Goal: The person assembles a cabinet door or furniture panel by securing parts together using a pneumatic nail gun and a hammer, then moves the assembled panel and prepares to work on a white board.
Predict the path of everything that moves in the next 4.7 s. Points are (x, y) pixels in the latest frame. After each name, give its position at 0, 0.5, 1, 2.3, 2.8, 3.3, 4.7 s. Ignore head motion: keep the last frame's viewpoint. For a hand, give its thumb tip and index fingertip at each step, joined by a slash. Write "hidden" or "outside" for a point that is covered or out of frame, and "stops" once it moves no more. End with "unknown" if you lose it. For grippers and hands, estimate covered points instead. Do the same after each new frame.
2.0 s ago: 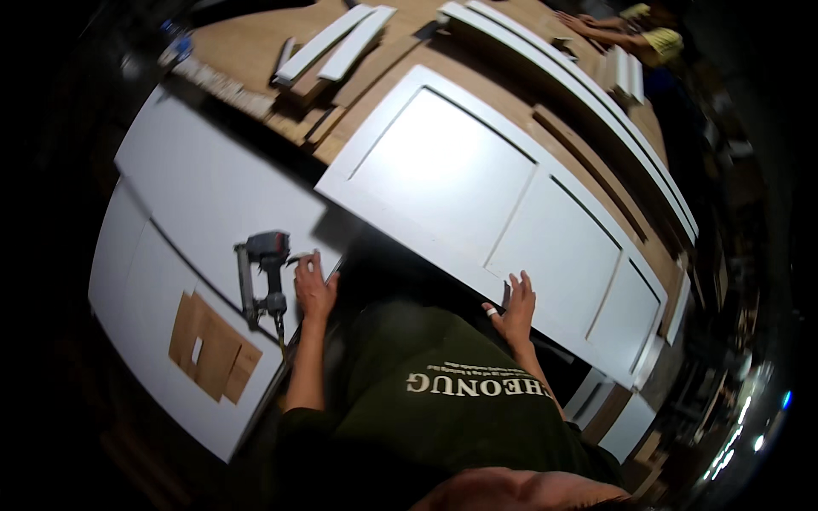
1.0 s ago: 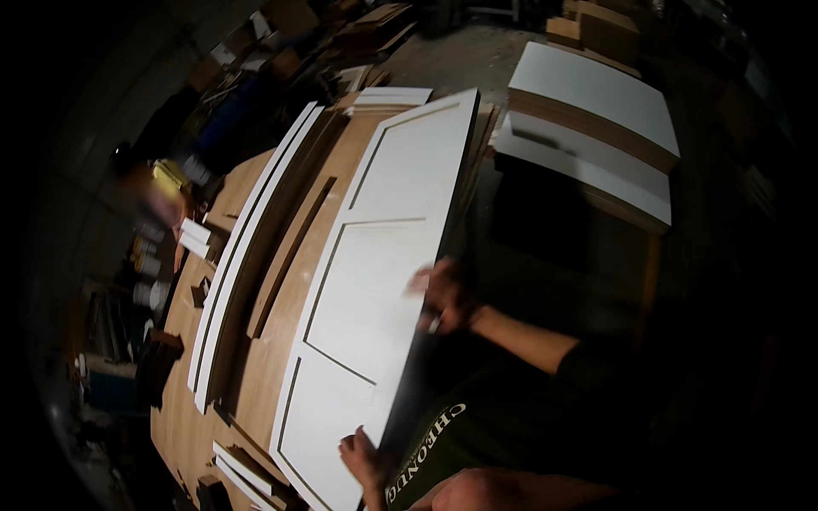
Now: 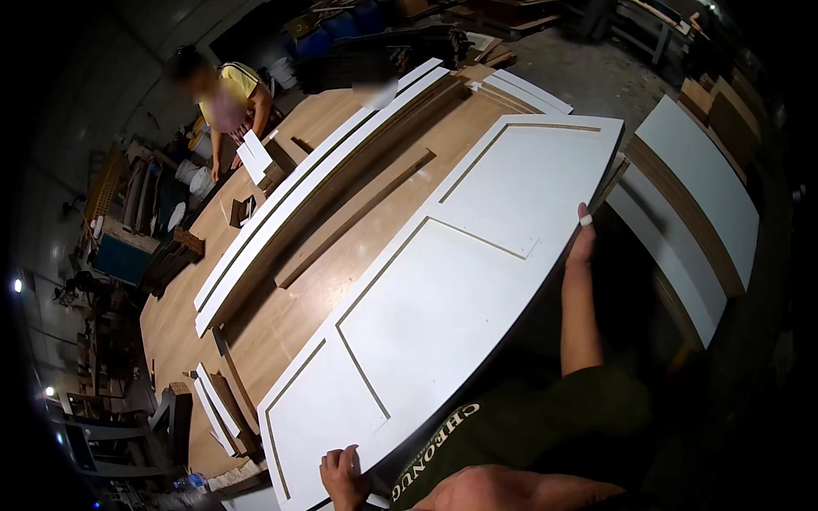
white three-panel cabinet door: (441, 313) (449, 331) (451, 330) (458, 329) (461, 319) (533, 300) (700, 312)
left hand: (358, 463)/(352, 448) (377, 452)/(374, 439) (389, 422)/(388, 417) (289, 380)/(275, 390) (265, 374)/(277, 385) (284, 333)/(290, 338) (640, 140)/(644, 132)
right hand: (578, 206)/(569, 196) (578, 269)/(573, 259) (587, 293)/(572, 285) (591, 312)/(573, 303) (589, 307)/(576, 305) (621, 308)/(607, 306) (661, 419)/(650, 418)

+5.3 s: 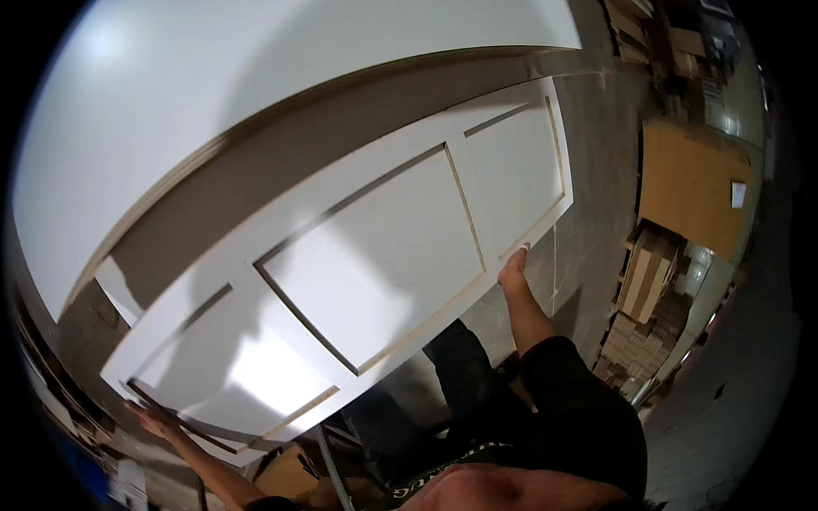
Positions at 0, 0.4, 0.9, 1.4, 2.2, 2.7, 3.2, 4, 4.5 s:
white three-panel cabinet door: (371, 255) (359, 254) (335, 244) (334, 226) (361, 222) (152, 251) stops
left hand: (136, 397)/(132, 403) (169, 402)/(163, 412) (276, 366)/(272, 372) (264, 358)/(266, 367) (254, 360)/(257, 361) (428, 389)/(394, 385) (477, 445)/(466, 426) (448, 468)/(450, 464) (464, 480)/(465, 478)
right hand: (530, 243)/(518, 246) (517, 244)/(503, 245) (513, 225)/(507, 224) (514, 223)/(506, 223) (501, 225)/(494, 228) (443, 297)/(436, 277) (360, 400)/(354, 377) (422, 499)/(419, 497) outside

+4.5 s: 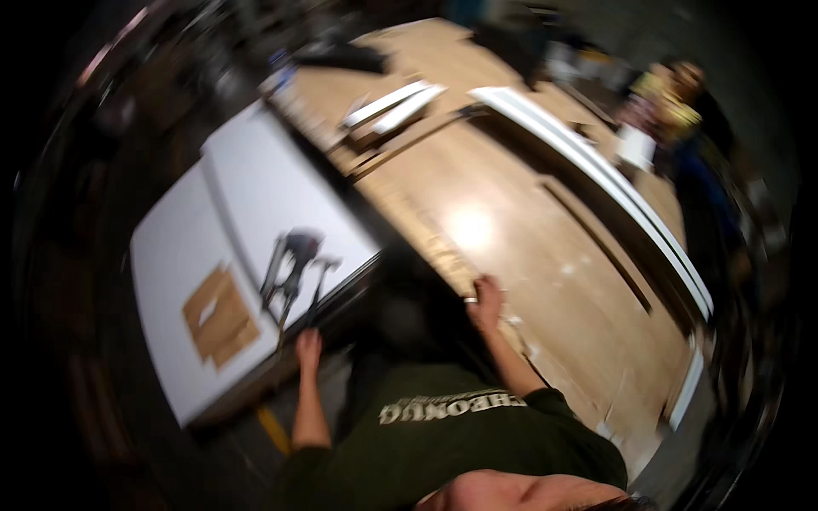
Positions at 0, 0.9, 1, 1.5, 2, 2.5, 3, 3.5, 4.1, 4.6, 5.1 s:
gray pneumatic nail gun: (290, 268) (280, 271) (265, 280) (246, 304) (241, 313) stops
black-handled claw hammer: (318, 286) (318, 286) (318, 286) (318, 286) (318, 286) (260, 321) (247, 345) stops
plain white board: (281, 198) (281, 198) (281, 198) (281, 198) (281, 198) (281, 198) (271, 223) (260, 222) (275, 245) (335, 360) (430, 418)
left hand: (322, 331)/(320, 336) (300, 288)/(290, 286) (281, 308)/(272, 306) (259, 323)/(255, 328) (312, 295)/(303, 286) (268, 323)/(264, 322) (301, 314)/(293, 320) (267, 316)/(277, 327) (298, 343)/(312, 352) (270, 350)/(284, 354) (284, 342)/(300, 340)
right hand: (471, 293)/(481, 282) (452, 292)/(485, 280) (454, 294)/(487, 283) (444, 293)/(481, 279) (450, 305)/(486, 285) (454, 310)/(487, 285) (448, 305)/(483, 280) (387, 318)/(409, 309) (364, 332)/(364, 339) (483, 442)/(477, 444) (565, 476)/(563, 476)

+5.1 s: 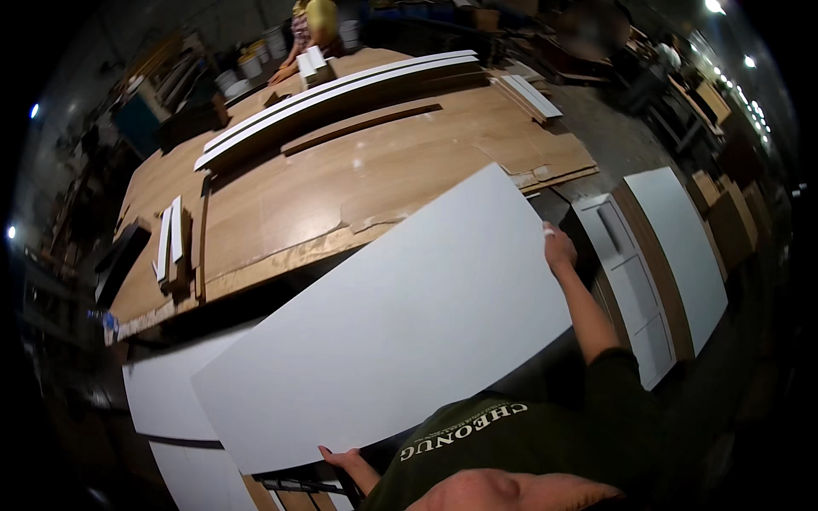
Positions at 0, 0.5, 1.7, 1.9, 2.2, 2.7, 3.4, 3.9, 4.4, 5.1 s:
plain white board: (409, 326) (391, 247) (393, 194) (381, 192) (374, 190) (372, 186) (362, 198) (371, 190) (375, 187) (399, 185)
left hand: (317, 443)/(322, 429) (319, 354)/(327, 338) (345, 266)/(332, 295) (342, 255)/(323, 291) (336, 242)/(309, 276) (336, 242)/(308, 274) (344, 234)/(315, 262) (332, 241)/(311, 275) (325, 247)/(304, 279) (315, 245)/(293, 271)
right hand: (548, 225)/(550, 229) (585, 191)/(585, 189) (538, 153)/(543, 148) (531, 146)/(536, 142) (522, 140)/(528, 137) (519, 138)/(530, 136) (521, 131)/(530, 133) (528, 142)/(543, 141) (522, 140)/(538, 140) (482, 178)/(486, 161)

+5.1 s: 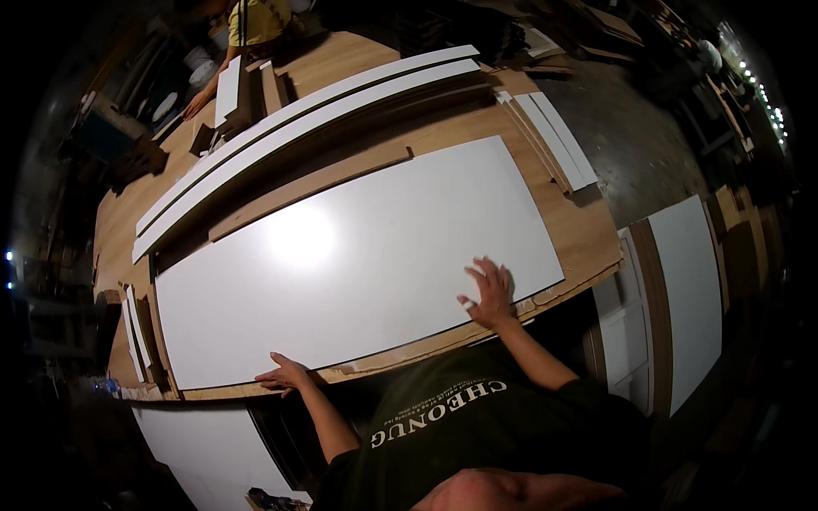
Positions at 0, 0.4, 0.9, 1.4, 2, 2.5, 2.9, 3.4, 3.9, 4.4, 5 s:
gray pneumatic nail gun: (268, 501) (268, 501) (268, 501) (268, 501) (268, 501) (259, 500) (252, 499) (248, 487) (246, 498) (225, 505) (230, 480)
plain white board: (358, 268) (363, 271) (338, 278) (319, 279) (283, 270) stops
left hand: (269, 354)/(254, 380) (273, 356)/(258, 374) (317, 330)/(287, 328) (325, 333)/(296, 332) (232, 419)/(220, 422) (226, 458)/(219, 462) (235, 474)/(230, 480) (263, 485)/(258, 492) (263, 497)/(272, 497) (249, 505)/(251, 509) (252, 474)/(253, 479)
right hand: (462, 291)/(471, 264) (465, 297)/(470, 279) (439, 310)/(440, 293) (448, 305)/(449, 288) (360, 311)/(349, 300) (309, 393)/(306, 380) (297, 392)/(292, 380) (279, 399)/(276, 388) (314, 372)/(310, 363) (256, 381)/(251, 375) (253, 395)/(247, 389)

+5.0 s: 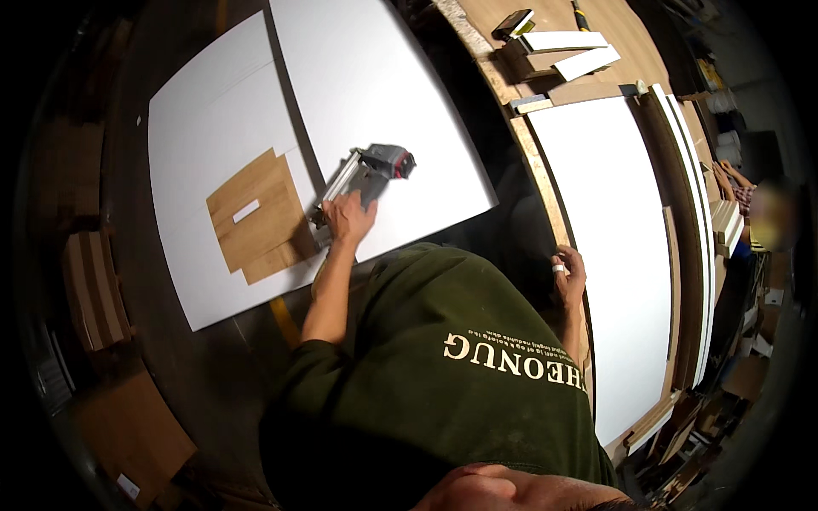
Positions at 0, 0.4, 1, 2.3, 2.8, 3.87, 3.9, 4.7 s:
gray pneumatic nail gun: (371, 176) (398, 174) (422, 179) stops
black-handled claw hammer: (316, 227) (316, 227) (333, 233) hidden hidden hidden hidden hidden
long narrow white strip: (693, 224) (693, 224) (693, 224) (693, 224) (679, 233) (637, 245) (638, 246) (636, 239)
left hand: (373, 201)/(358, 199) (412, 200)/(399, 196) (332, 263)/(321, 254) (601, 230)/(610, 217) (630, 245)/(636, 222) (630, 176)/(632, 156) (629, 176)/(631, 156) (643, 166)/(640, 157)
right hand: (555, 258)/(559, 248) (557, 276)/(561, 266) (535, 272)/(541, 262) (618, 335)/(632, 329) (691, 277)/(703, 273) (651, 297)/(668, 291) (651, 297)/(668, 291) (651, 285)/(660, 278)

